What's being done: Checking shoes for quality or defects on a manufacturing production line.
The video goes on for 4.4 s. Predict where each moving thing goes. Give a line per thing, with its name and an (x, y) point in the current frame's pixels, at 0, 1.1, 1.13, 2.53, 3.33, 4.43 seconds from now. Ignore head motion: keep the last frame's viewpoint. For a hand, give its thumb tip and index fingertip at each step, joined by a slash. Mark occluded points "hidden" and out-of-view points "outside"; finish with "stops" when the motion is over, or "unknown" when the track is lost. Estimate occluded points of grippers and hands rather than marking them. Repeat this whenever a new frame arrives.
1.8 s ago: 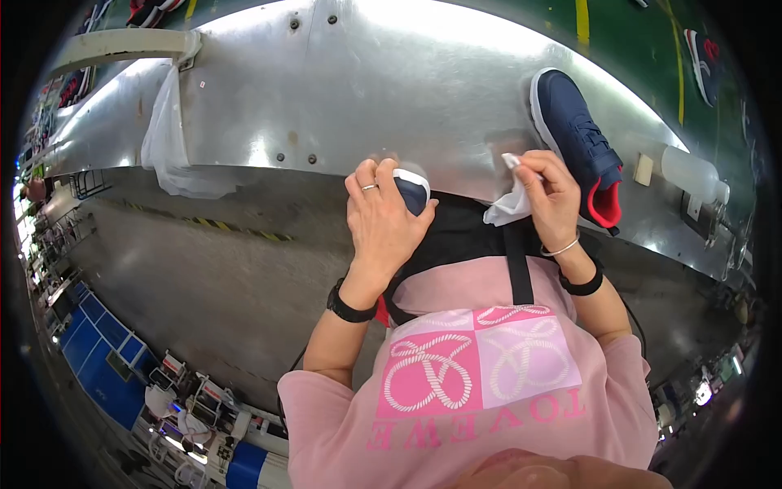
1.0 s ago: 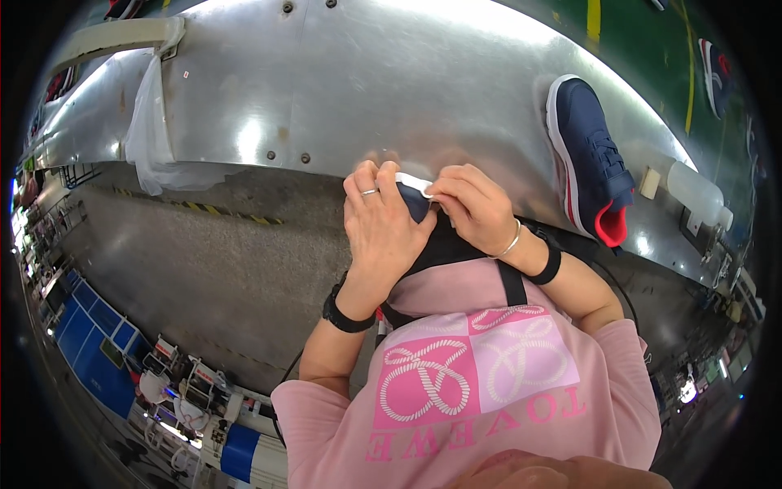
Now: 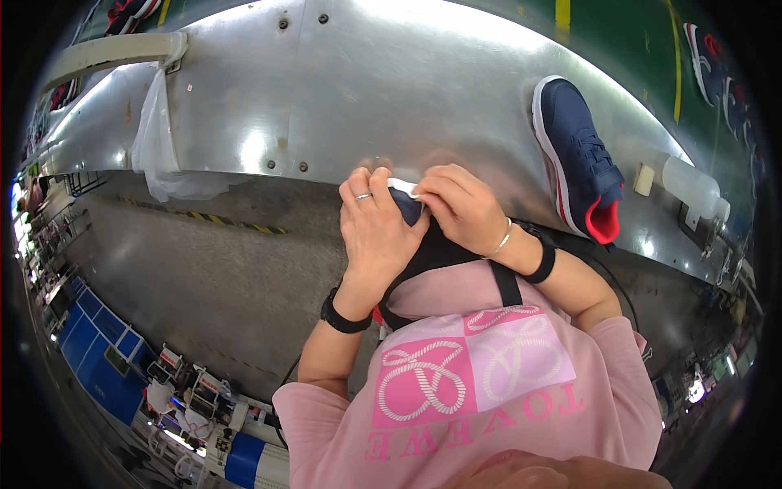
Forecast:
navy sneaker with red lining: (401, 204) (401, 205) (401, 205) (406, 209) (438, 176) (531, 97)
navy sneaker with red lining: (578, 156) (578, 156) (578, 156) (578, 156) (578, 156) (556, 142)
white cleaning cloth: (417, 193) (410, 192) (410, 192) (461, 222) (740, 280) (736, 280)
left hand: (416, 206)/(385, 170) (409, 205)/(383, 169) (410, 205)/(383, 168) (418, 207)/(386, 168) (448, 86)/(400, 58) (494, 219)/(489, 182)
right hand: (424, 194)/(421, 187) (416, 193)/(413, 183) (415, 192)/(413, 181) (474, 226)/(476, 217) unknown

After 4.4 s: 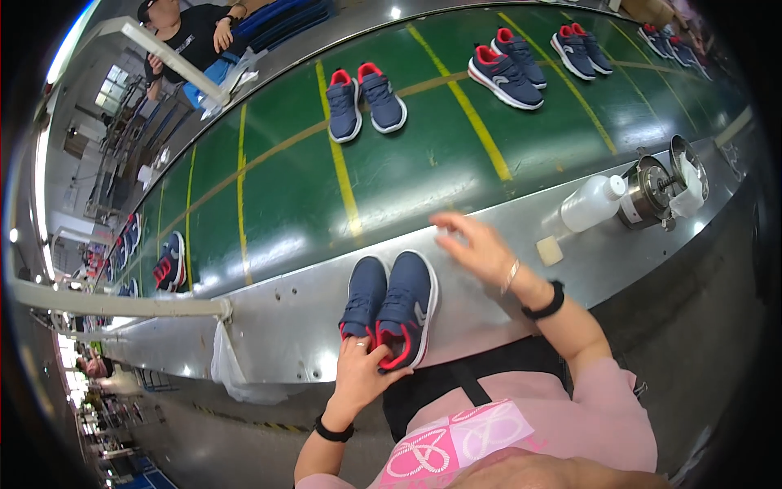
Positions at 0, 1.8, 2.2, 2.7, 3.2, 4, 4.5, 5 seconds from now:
navy sneaker with red lining: (363, 301) (249, 220) stops
navy sneaker with red lining: (407, 308) (271, 197) stops
navy sneaker with red lining: (382, 98) (379, 306) (387, 315) (411, 312) (408, 310) (413, 314) (402, 325) (406, 327)
navy sneaker with red lining: (345, 105) (419, 277) (425, 297) (462, 291) (460, 291) (468, 292) (481, 291) (487, 292)
left hand: (407, 370)/(388, 351) (390, 326)/(359, 306) (404, 332)/(369, 308) (411, 331)/(412, 312) (406, 331)/(409, 311) (404, 345)/(412, 322) (395, 351)/(377, 319) (401, 354)/(387, 331)
right hand: (440, 239)/(436, 218) (438, 315)/(423, 324) (454, 305)/(439, 276) (489, 289)/(466, 285) (484, 290)/(464, 284) (495, 296)/(474, 292) (512, 302)/(495, 268) (526, 314)/(514, 284)

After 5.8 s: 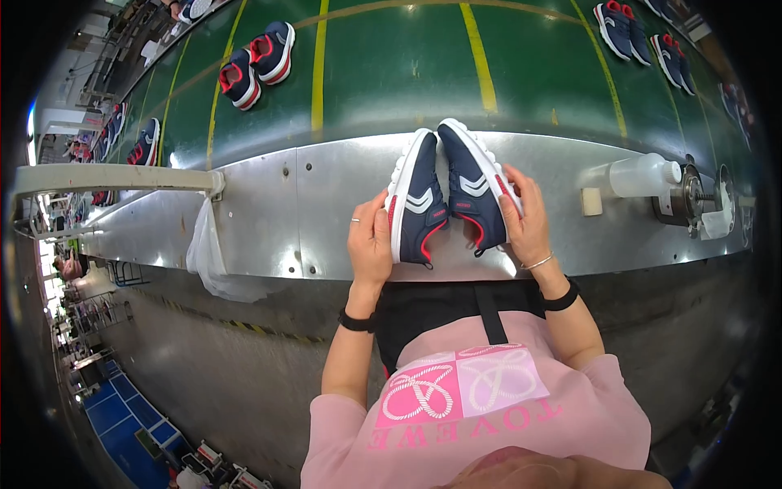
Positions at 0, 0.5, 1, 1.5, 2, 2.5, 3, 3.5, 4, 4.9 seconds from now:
navy sneaker with red lining: (415, 199) (415, 199) (415, 198) (418, 198) (420, 199) (423, 188) (422, 188) (416, 193) (416, 185) (328, 70)
navy sneaker with red lining: (477, 187) (478, 185) (479, 183) (482, 185) (480, 186) (478, 182) (477, 181) (478, 183) (469, 163) (372, 59)
left hand: (381, 212)/(385, 196) (373, 214)/(383, 203) (375, 212)/(387, 201) (375, 212)/(390, 198) (395, 210)/(388, 187) (386, 195)/(413, 183) (385, 195)/(415, 186) (397, 229)/(394, 206) (401, 230)/(391, 201) (405, 241)/(406, 219)
right hand: (504, 196)/(505, 171) (513, 190)/(504, 170) (518, 186)/(506, 168) (523, 184)/(505, 168) (510, 185)/(503, 163) (511, 182)/(475, 178) (512, 178)/(477, 176) (522, 212)/(507, 192) (449, 246)/(454, 214) (446, 25)/(440, 10)

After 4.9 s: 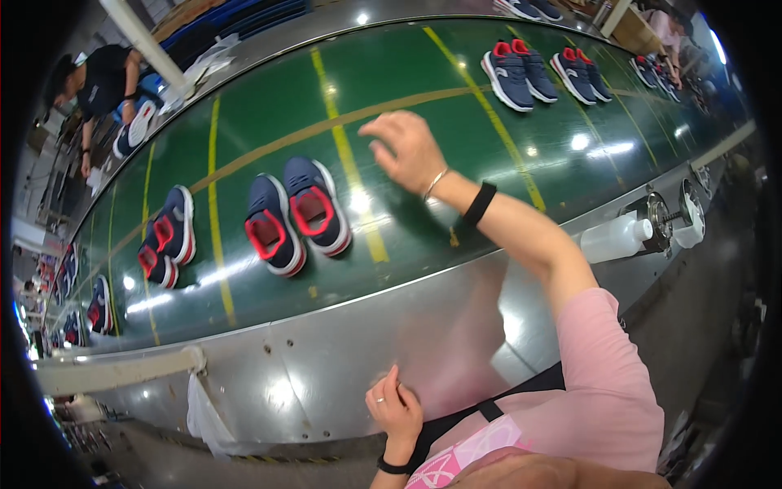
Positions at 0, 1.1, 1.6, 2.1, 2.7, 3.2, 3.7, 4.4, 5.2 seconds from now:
navy sneaker with red lining: (534, 71) (529, 84) (435, 262) (434, 357) (451, 349) (449, 347) (447, 345) (455, 355) (477, 365)
navy sneaker with red lining: (507, 77) (498, 97) (483, 298) (491, 354) (509, 328) (508, 325) (510, 325) (518, 317) (553, 324)
left hand: (400, 387)/(394, 369) (412, 384)/(412, 365) (401, 369)/(391, 353) (431, 369)/(403, 349) (435, 364)/(435, 341) (439, 363)/(436, 341) (440, 365)/(433, 343) (436, 379)/(430, 354) (451, 389)/(442, 369)
right hand: (381, 150)/(372, 133) (488, 96)/(499, 80) (491, 285)/(485, 282) (502, 360)/(502, 333) (525, 323)/(496, 316) (522, 321)/(492, 313) (523, 319)/(496, 314) (533, 318)/(512, 311) (565, 332)/(563, 314)

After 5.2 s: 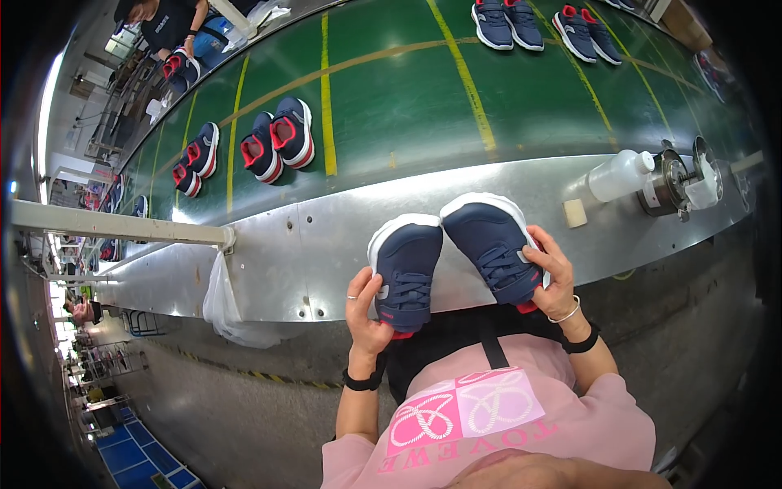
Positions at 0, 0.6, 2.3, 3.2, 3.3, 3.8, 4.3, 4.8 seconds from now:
navy sneaker with red lining: (404, 271) (407, 250) (427, 254) (432, 234) (434, 233) (439, 232) (444, 212) (449, 209)
navy sneaker with red lining: (494, 247) (489, 232) (481, 238) (494, 225) (494, 225) (497, 222) (505, 208) (510, 205)
left hand: (393, 304)/(380, 274) (406, 294)/(390, 258) (401, 258)/(398, 243) (397, 233)/(425, 226) (400, 231)/(427, 224) (405, 229)/(433, 223) (409, 210)/(442, 204) (416, 205)/(448, 201)
right hand: (529, 278)/(522, 250) (511, 272)/(501, 243) (502, 230)/(497, 214) (505, 210)/(475, 211) (505, 210)/(476, 209) (511, 207)/(482, 207) (517, 193)/(490, 204) (520, 192)/(494, 205)

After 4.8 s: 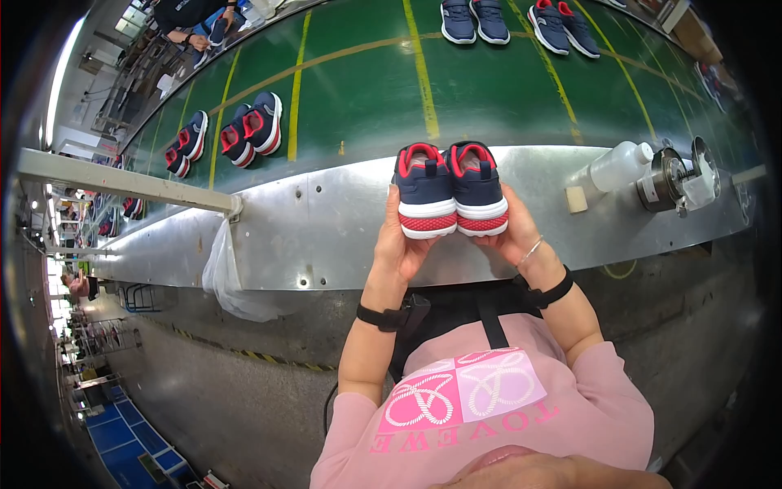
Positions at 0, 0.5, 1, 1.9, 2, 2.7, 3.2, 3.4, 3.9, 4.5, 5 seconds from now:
white cleaning cloth: (699, 187) (699, 187) (699, 187) (697, 174) (693, 175) (494, 250) (493, 245) (477, 212) (479, 209) (575, 239) (701, 161)
navy sneaker with red lining: (424, 191) (426, 207) (431, 218) (457, 220) (459, 221) (461, 221) (461, 217) (455, 219) (456, 217) (459, 215) (470, 210)
navy sneaker with red lining: (477, 188) (482, 198) (520, 195) stops
left hand: (389, 186)/(424, 183) (394, 208)/(403, 200) (431, 278)/(436, 260) (475, 253)/(453, 234) (476, 253)/(455, 236) (487, 257)/(468, 243) (491, 257)/(472, 243) (491, 256)/(471, 242) (491, 255)/(472, 240) (470, 246)/(453, 227) (479, 274)/(484, 232)
right hand: (500, 178)/(472, 189) (499, 187)/(475, 189) (679, 179)/(683, 171) (708, 157)/(709, 148) (701, 163)/(702, 153) (511, 250)/(510, 239) (510, 243)/(507, 234) (498, 219)/(498, 213) (502, 217)/(502, 212) (590, 217)/(592, 206) (708, 160)/(712, 150)

